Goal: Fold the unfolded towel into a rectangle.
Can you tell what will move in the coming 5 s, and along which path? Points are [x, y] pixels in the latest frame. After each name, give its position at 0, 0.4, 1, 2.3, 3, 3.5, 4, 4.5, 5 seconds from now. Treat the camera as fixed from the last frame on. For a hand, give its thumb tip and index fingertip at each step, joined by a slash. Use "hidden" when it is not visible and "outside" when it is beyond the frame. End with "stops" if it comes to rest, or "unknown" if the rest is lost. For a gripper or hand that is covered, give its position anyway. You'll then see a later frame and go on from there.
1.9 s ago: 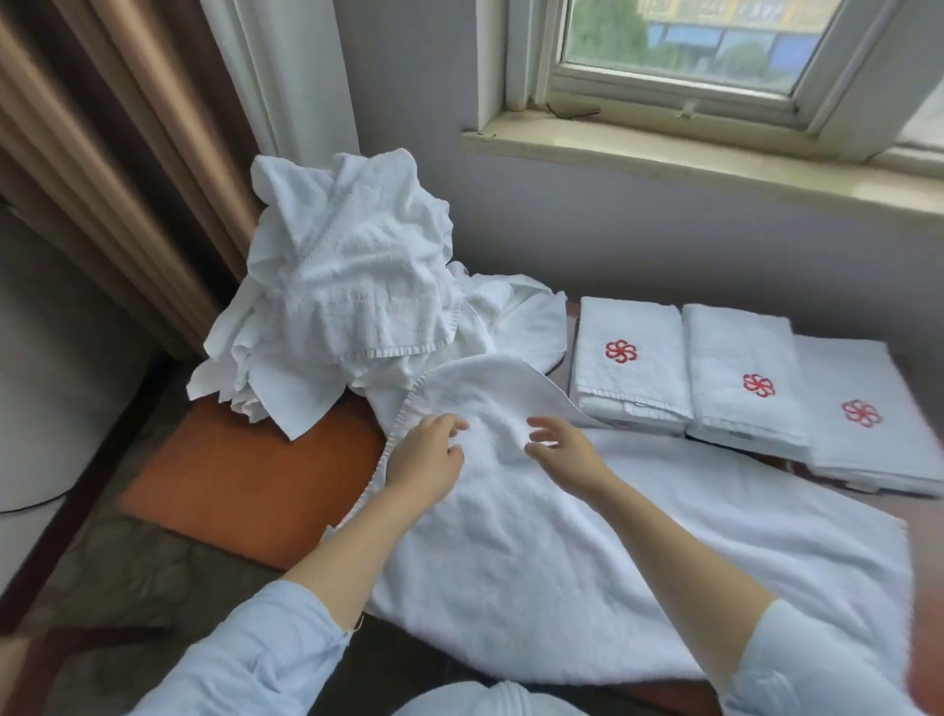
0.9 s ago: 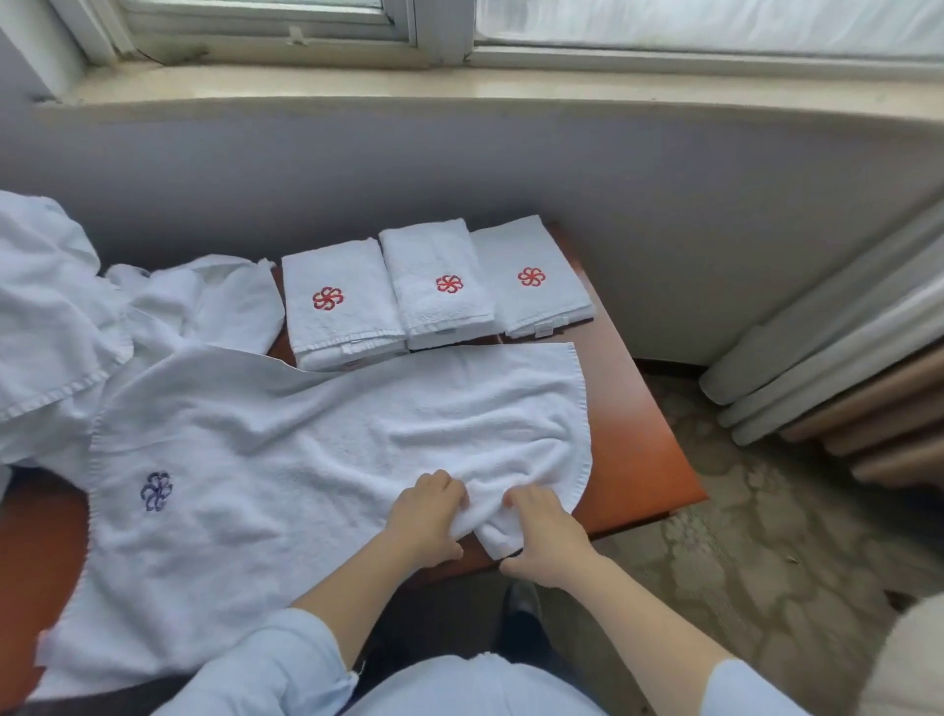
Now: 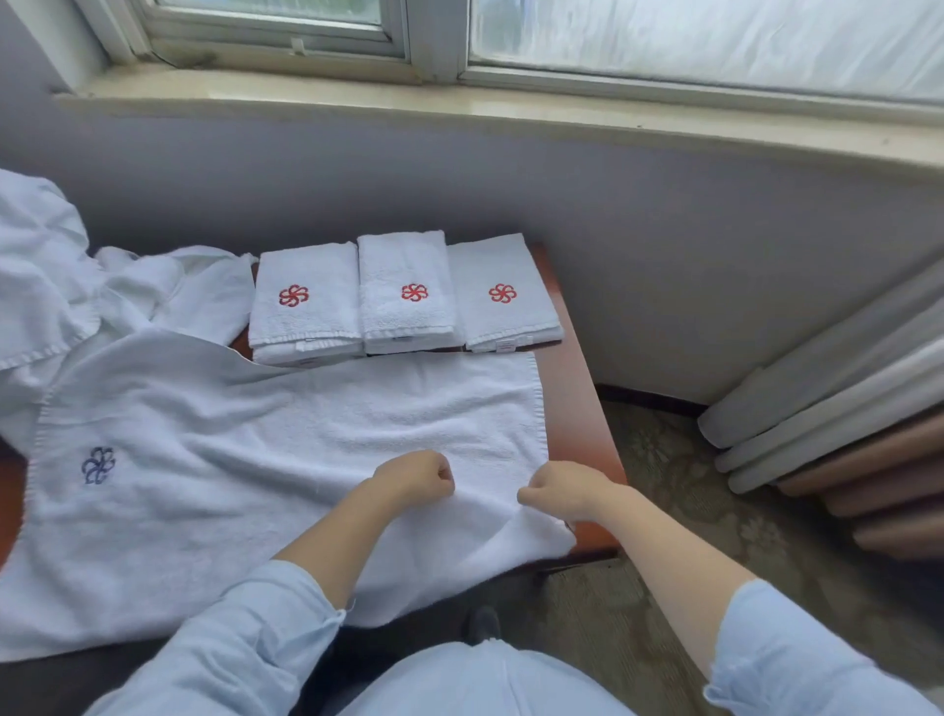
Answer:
white towel with blue flower: [288, 480] [309, 467] [328, 427] [382, 405] [363, 448] [359, 463] [401, 465] [398, 492] [340, 464]
left hand: [441, 483]/[446, 493] [450, 485]/[455, 468] [459, 401]/[466, 378] [457, 329]/[451, 327] [462, 433]/[464, 428] [459, 459]/[481, 444] [508, 474]/[531, 450] [335, 466]/[347, 440] [166, 468]/[175, 441]
right hand: [526, 491]/[552, 499] [515, 488]/[498, 455] [520, 392]/[511, 369] [543, 322]/[531, 326] [557, 419]/[536, 422] [538, 479]/[516, 438] [584, 484]/[567, 438] [412, 452]/[398, 409] [263, 414]/[262, 367]

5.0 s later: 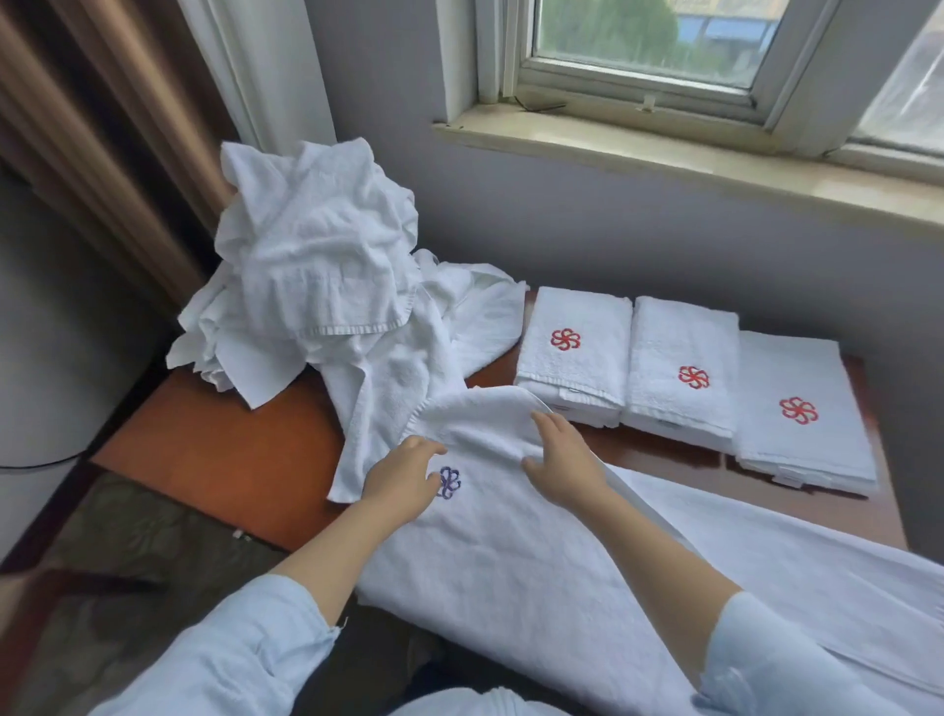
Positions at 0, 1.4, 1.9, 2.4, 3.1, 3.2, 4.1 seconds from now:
white towel with blue flower: [627, 568] [576, 557] [588, 567] [593, 574] [605, 585] [604, 581] [600, 613]
left hand: [436, 467]/[444, 444] [406, 389]/[405, 393] [396, 387]/[403, 392] [409, 474]/[431, 458] [380, 578]/[398, 524] [371, 591]/[381, 537] [354, 549]/[363, 543]
right hand: [529, 457]/[536, 408] [446, 423]/[483, 363] [438, 463]/[440, 442] [466, 502]/[462, 480] [451, 606]/[463, 557] [448, 624]/[457, 574] [417, 647]/[428, 596]

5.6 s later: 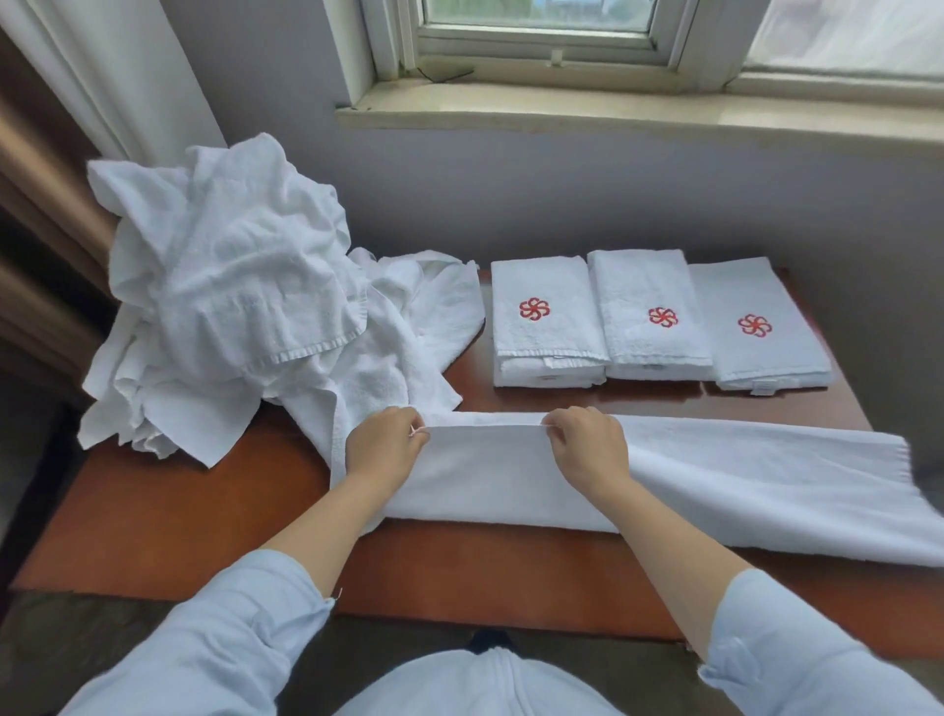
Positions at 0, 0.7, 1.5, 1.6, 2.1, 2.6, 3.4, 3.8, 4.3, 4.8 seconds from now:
white towel with blue flower: [649, 480] [649, 466] [625, 469] [625, 471] [632, 471] [671, 468] [676, 462] [699, 466] [609, 468] [561, 463]
left hand: [422, 426]/[418, 431] [417, 425]/[444, 410] [702, 446]/[699, 431] [719, 453]/[714, 437] [757, 481]/[755, 458] [771, 428]/[769, 424] [867, 453]/[844, 433] [852, 402]/[833, 410] [631, 426]/[627, 418] [588, 450]/[596, 400]
right hand: [557, 420]/[547, 422] [543, 424]/[539, 416] [767, 461]/[738, 456] [787, 469]/[757, 465] [882, 492]/[839, 473] [904, 437]/[887, 431] [902, 456]/[882, 442] [841, 414]/[811, 407] [720, 420]/[694, 396] [648, 458]/[644, 409]

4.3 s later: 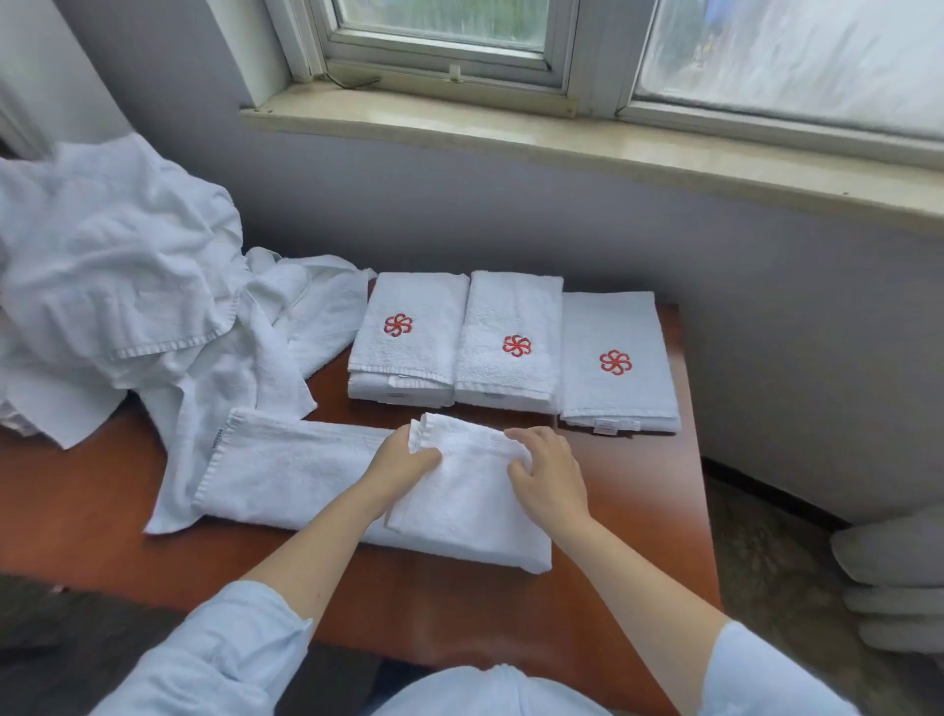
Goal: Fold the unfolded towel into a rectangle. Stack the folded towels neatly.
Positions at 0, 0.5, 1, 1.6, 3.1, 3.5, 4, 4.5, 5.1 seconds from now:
white towel with blue flower: [398, 495] [374, 483] [388, 488] [491, 531] [463, 546] [457, 548] [483, 552] [530, 555] [592, 554]
left hand: [434, 455]/[436, 446] [406, 473]/[424, 424] [440, 530]/[456, 455] [556, 577]/[568, 493] [341, 495]/[379, 489] [339, 495]/[360, 495] [378, 494]/[407, 486] [559, 466]/[553, 467] [673, 490]/[662, 496]
right hand: [518, 459]/[504, 431] [461, 487]/[473, 437] [469, 520]/[483, 449] [594, 563]/[592, 480] [323, 592]/[337, 563] [287, 594]/[336, 555] [395, 553]/[396, 552] [548, 519]/[576, 519] [676, 541]/[681, 563]

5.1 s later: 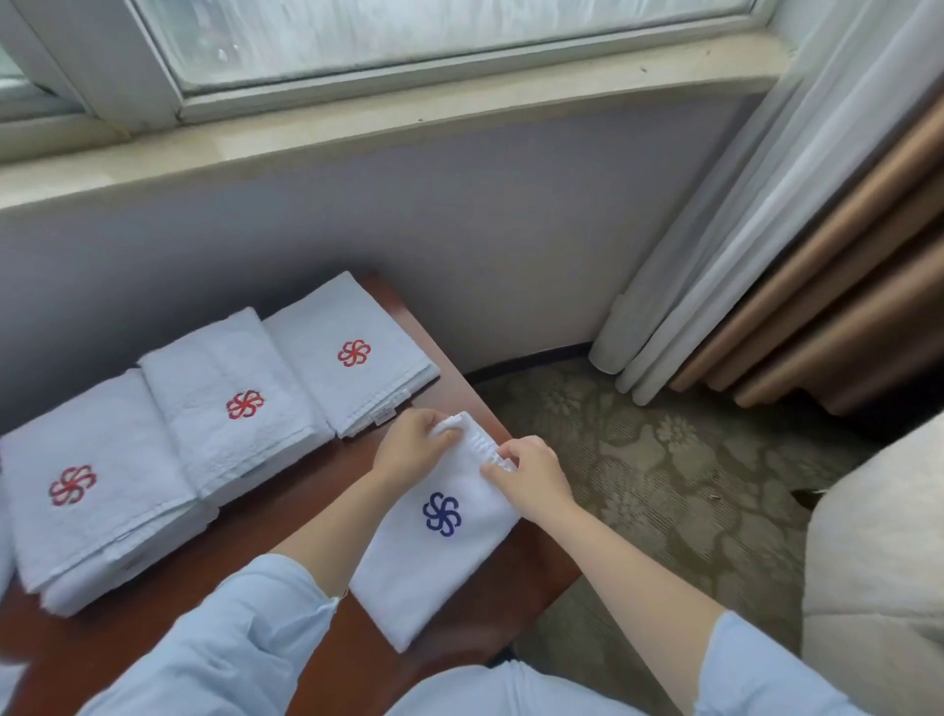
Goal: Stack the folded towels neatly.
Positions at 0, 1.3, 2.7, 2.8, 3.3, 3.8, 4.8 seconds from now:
white towel with blue flower: [438, 528] [392, 552] [375, 604] [378, 606] [385, 550] [372, 392] [347, 334]
left hand: [460, 425]/[456, 436] [433, 516]/[410, 461] [353, 684]/[296, 576] [350, 691]/[297, 581] [355, 621]/[315, 508] [340, 454]/[298, 365] [331, 386]/[297, 328]
right hand: [486, 462]/[499, 476] [476, 570]/[494, 567] [418, 620]/[388, 529] [420, 619]/[389, 531] [444, 556]/[403, 478] [416, 398]/[387, 327] [386, 348]/[366, 300]

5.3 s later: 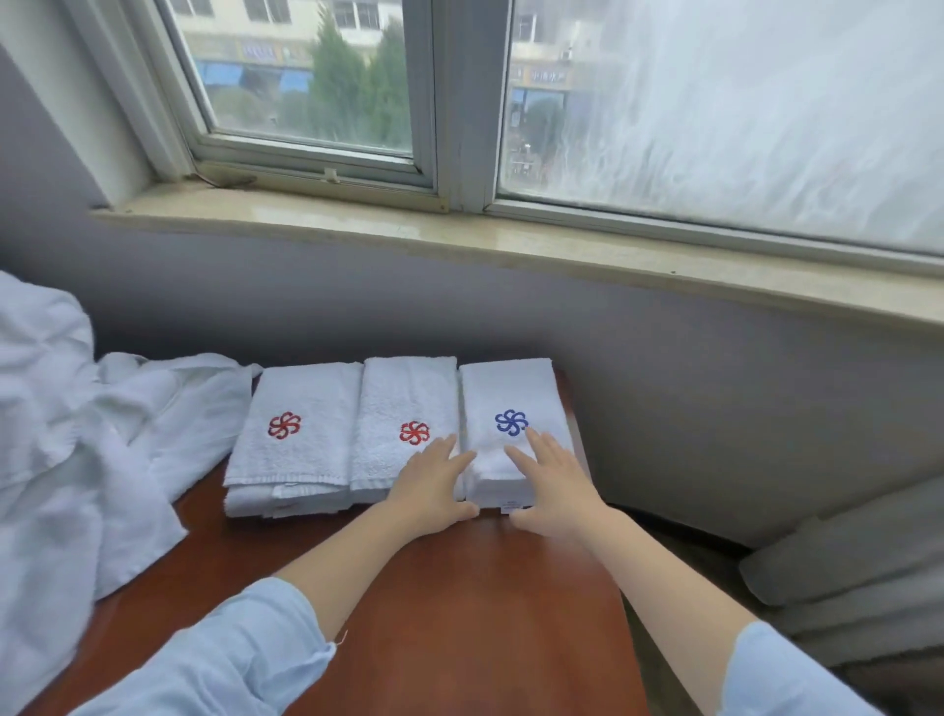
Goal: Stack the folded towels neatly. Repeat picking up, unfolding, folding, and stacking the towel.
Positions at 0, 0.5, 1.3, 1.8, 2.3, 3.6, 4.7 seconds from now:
crumpled white towel: [37, 376] [37, 376] [37, 376] [30, 403] [73, 439] [361, 659] [368, 666]
left hand: [480, 504]/[474, 443] [241, 531]/[210, 455] outside outside outside [270, 664]/[291, 627] [341, 588]/[327, 608]
right hand: [511, 508]/[506, 442] [300, 521]/[283, 443] outside outside outside [432, 658]/[417, 668] [433, 673]/[427, 706]

